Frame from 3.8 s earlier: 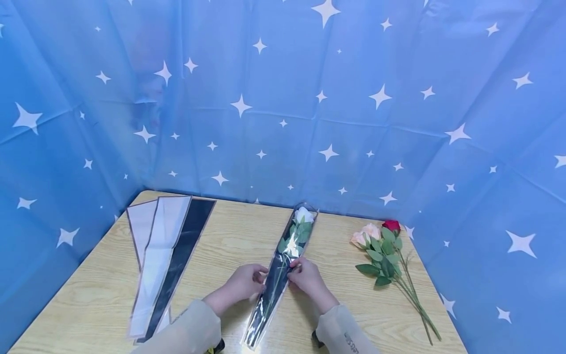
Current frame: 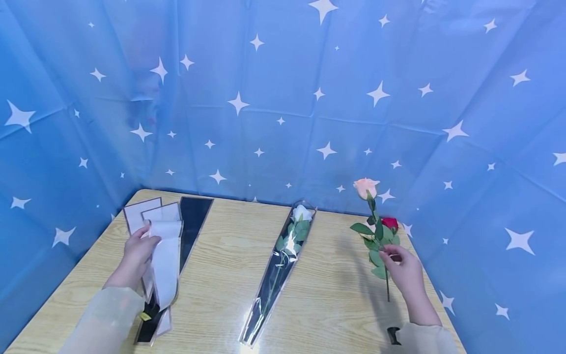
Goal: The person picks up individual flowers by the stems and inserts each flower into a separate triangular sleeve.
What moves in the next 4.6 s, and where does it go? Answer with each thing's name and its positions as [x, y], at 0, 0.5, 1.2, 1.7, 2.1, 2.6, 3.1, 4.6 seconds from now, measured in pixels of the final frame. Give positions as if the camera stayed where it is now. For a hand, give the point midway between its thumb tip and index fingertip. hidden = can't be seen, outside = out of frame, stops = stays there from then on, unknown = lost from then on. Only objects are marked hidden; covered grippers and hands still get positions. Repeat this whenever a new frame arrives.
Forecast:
white triangular sleeve: [166, 250] [174, 249] [178, 233] [202, 225] [217, 237] [226, 245] [232, 240] [245, 245]
peach rose: [378, 228] [375, 224] [373, 222] [371, 219] [356, 213] [338, 207] [341, 183] [391, 142]
right hand: [389, 250] [385, 247] [383, 246] [379, 244] [362, 238] [345, 232] [339, 215] [339, 165]

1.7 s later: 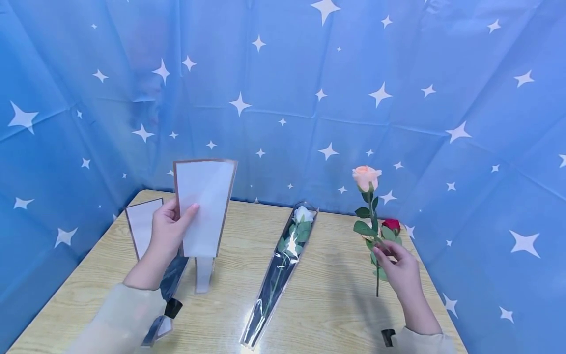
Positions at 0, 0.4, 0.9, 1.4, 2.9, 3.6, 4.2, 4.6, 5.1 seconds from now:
white triangular sleeve: [203, 226] [218, 238] [228, 246] [233, 241] [246, 246] [247, 246] [252, 248] [256, 248] [257, 250]
peach rose: [373, 220] [358, 215] [340, 208] [342, 184] [393, 143] [380, 140] [338, 146] [321, 149] [302, 153]
left hand: [202, 201] [224, 208] [238, 209] [244, 207] [263, 220] [268, 225] [269, 221] [273, 222] [274, 223]
right hand: [381, 245] [364, 239] [347, 234] [341, 217] [342, 167] [338, 163] [310, 176] [298, 185] [292, 189]

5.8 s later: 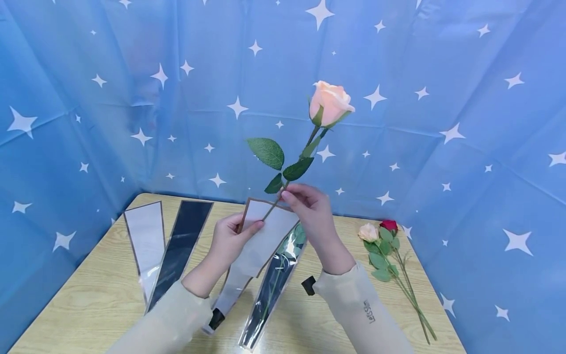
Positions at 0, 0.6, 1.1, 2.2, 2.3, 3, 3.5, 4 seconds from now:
white triangular sleeve: [254, 252] [258, 253] [257, 254] [261, 255] [263, 256] [262, 253] [265, 254] [268, 255]
peach rose: [296, 165] [296, 167] [292, 177] [284, 183] [284, 184] [278, 182] [289, 184] [294, 190]
left hand: [270, 221] [271, 223] [270, 221] [274, 225] [276, 227] [271, 224] [274, 227] [277, 234]
right hand: [288, 193] [294, 189] [287, 195] [289, 195] [289, 195] [300, 198] [316, 165] [311, 178]

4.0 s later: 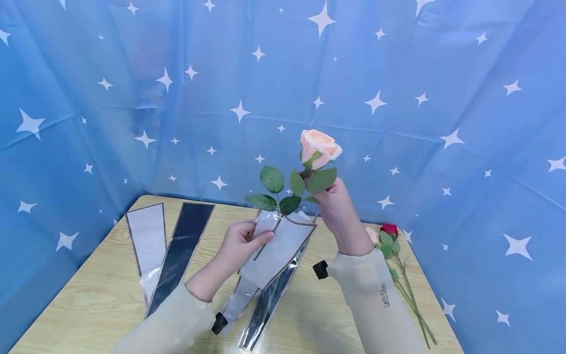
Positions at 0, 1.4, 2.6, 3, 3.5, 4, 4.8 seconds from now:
white triangular sleeve: [269, 257] [266, 261] [263, 262] [263, 262] [259, 260] [257, 261] [253, 262]
peach rose: [295, 192] [299, 195] [287, 208] [285, 210] [280, 218] [275, 224] [267, 221]
left hand: [278, 235] [275, 232] [272, 229] [272, 229] [271, 226] [273, 224] [269, 221]
right hand: [312, 180] [321, 185] [298, 193] [297, 194] [293, 199] [292, 207] [318, 177]

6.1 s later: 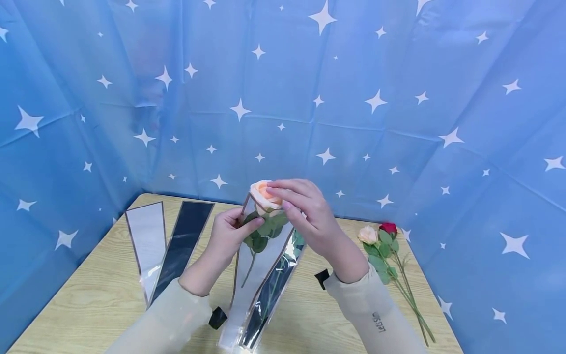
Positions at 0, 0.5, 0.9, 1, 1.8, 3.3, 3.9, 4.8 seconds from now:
white triangular sleeve: [253, 261] [252, 260] [252, 260] [252, 260] [253, 258] [254, 254] [275, 228] [299, 250]
peach rose: [259, 234] [259, 237] [258, 240] [259, 239] [260, 242] [258, 239] [282, 217] [308, 233]
left hand: [268, 218] [267, 217] [268, 215] [268, 213] [269, 209] [263, 209] [267, 245] [268, 298]
right hand: [282, 196] [280, 200] [279, 201] [279, 200] [279, 204] [291, 215] [323, 196] [344, 214]

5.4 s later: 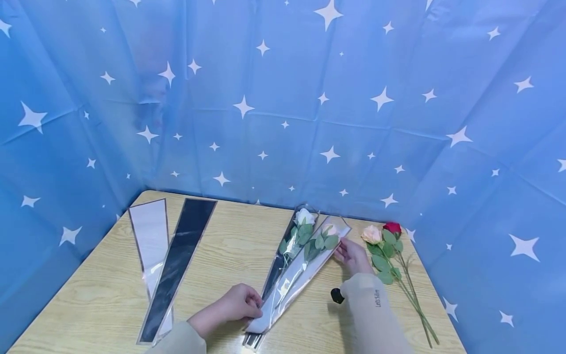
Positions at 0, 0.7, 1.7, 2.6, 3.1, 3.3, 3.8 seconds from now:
left hand: [269, 313] [275, 319] [238, 267] [183, 251] [181, 250] [181, 249] [191, 231]
right hand: [346, 239] [350, 244] [374, 245] [412, 286] [411, 287] [411, 287] [410, 283]

